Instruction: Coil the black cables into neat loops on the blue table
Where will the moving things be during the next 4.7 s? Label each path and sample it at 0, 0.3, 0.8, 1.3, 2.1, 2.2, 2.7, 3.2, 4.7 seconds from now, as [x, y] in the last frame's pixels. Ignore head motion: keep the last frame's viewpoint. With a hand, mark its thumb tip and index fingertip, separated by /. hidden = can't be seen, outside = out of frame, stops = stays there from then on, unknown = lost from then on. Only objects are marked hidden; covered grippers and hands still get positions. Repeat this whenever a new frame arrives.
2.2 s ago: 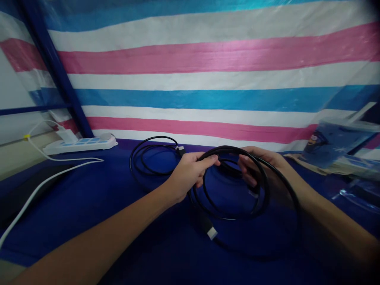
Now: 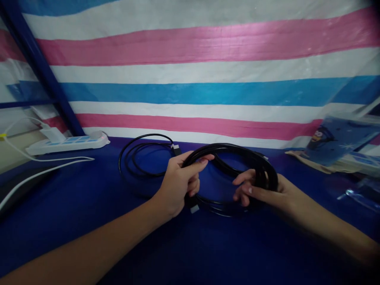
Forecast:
black cable: [229, 176] [235, 181] [233, 180] [232, 188] [229, 157] [227, 167] [235, 181] [233, 180] [235, 167]
left hand: [209, 161]/[212, 160] [218, 188]/[224, 193] [216, 176]/[224, 181] [224, 151]/[197, 178] [207, 146]/[187, 166] [211, 151]/[188, 167] [205, 150]/[199, 171] [224, 181]/[195, 193] [221, 168]/[223, 164]
right hand: [240, 184]/[233, 184] [239, 185]/[233, 189] [239, 181]/[231, 185] [237, 176]/[230, 171] [237, 146]/[238, 144] [240, 155]/[236, 150] [262, 148]/[244, 155] [240, 167]/[237, 178] [251, 152]/[244, 162]

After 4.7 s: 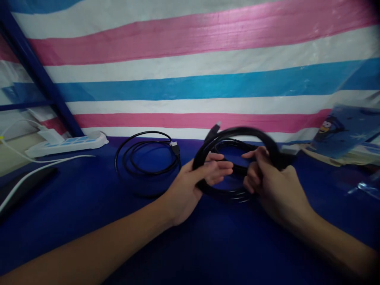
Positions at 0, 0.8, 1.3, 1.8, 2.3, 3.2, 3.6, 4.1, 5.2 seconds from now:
black cable: [235, 162] [223, 173] [240, 153] [240, 150] [245, 156] [243, 152] stops
black cable: [148, 158] [148, 158] [148, 158] [148, 158] [148, 158] [148, 158] [139, 169] [202, 129] [157, 126]
left hand: [220, 163]/[222, 160] [212, 171]/[183, 180] [219, 134]/[212, 150] [226, 148]/[221, 141] [229, 147]/[223, 138] [176, 150]/[167, 146] [172, 182]/[171, 185] [208, 154]/[212, 160] [152, 102]/[152, 112]
right hand: [253, 146]/[245, 156] [233, 166]/[229, 180] [252, 139]/[254, 151] unknown

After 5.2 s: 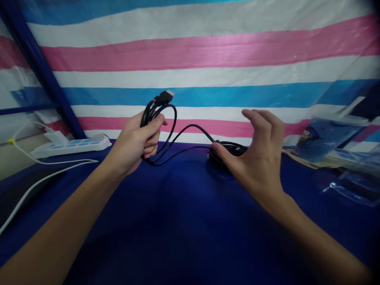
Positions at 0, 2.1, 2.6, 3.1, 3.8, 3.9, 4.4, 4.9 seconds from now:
black cable: [165, 133] [188, 199] [212, 225] [260, 212] [232, 237] [239, 253] [243, 220] [225, 215]
left hand: [165, 116]/[165, 124] [78, 115]/[87, 116] [151, 158]/[155, 161] [223, 224]/[256, 205] [197, 181]/[192, 184] [198, 172]/[187, 176] [162, 256]/[190, 255] [135, 192]/[162, 164]

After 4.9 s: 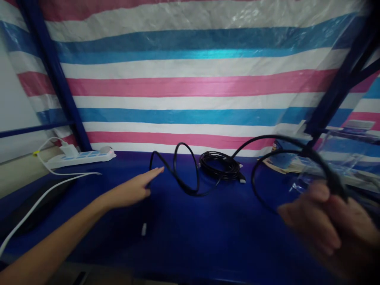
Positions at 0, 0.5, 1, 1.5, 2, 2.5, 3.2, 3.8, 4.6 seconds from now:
black cable: [204, 194] [200, 197] [191, 189] [191, 157] [189, 181] [202, 177] [195, 176] stops
left hand: [144, 191]/[164, 170] [164, 159]/[172, 165] [207, 169]/[202, 183] [179, 146]/[170, 167] [186, 166]/[183, 165] [202, 176]/[200, 181] [191, 173]/[193, 175] [196, 183]/[200, 188] [193, 180]/[197, 182]

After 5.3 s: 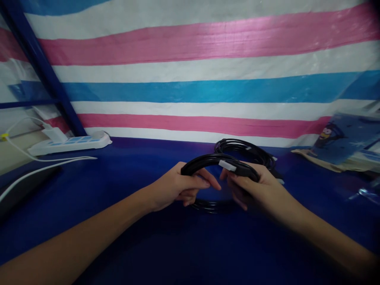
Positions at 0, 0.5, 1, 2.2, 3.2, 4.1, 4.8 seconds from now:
black cable: [217, 181] [217, 181] [217, 181] [222, 186] [223, 182] [245, 149] [244, 151]
left hand: [211, 184]/[218, 189] [212, 184]/[217, 189] [212, 185]/[217, 189] [214, 156]/[227, 159] [220, 174]/[189, 190] [229, 148]/[224, 139] [233, 146]/[227, 144]
right hand: [224, 170]/[221, 179] [224, 170]/[222, 179] [223, 169]/[221, 179] [225, 172]/[232, 182] [224, 169]/[240, 188] [249, 147]/[250, 146] [245, 148]/[246, 149]

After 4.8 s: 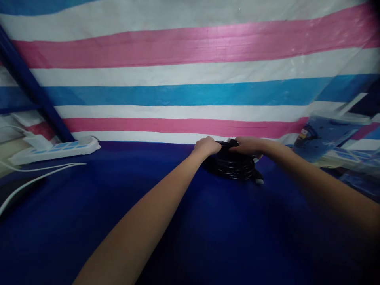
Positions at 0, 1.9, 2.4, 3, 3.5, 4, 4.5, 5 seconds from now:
left hand: [218, 149]/[214, 147] [210, 138]/[211, 143] [211, 146]/[208, 143] [221, 152]/[211, 143] [199, 165]/[200, 161] [188, 212]/[179, 222] [191, 236]/[177, 239] [185, 237]/[175, 237]
right hand: [230, 151]/[231, 152] [243, 148]/[241, 150] [239, 151]/[241, 147] [239, 152]/[240, 153] [210, 171]/[205, 170] [184, 222]/[209, 231] [187, 232]/[209, 244] [186, 226]/[205, 242]

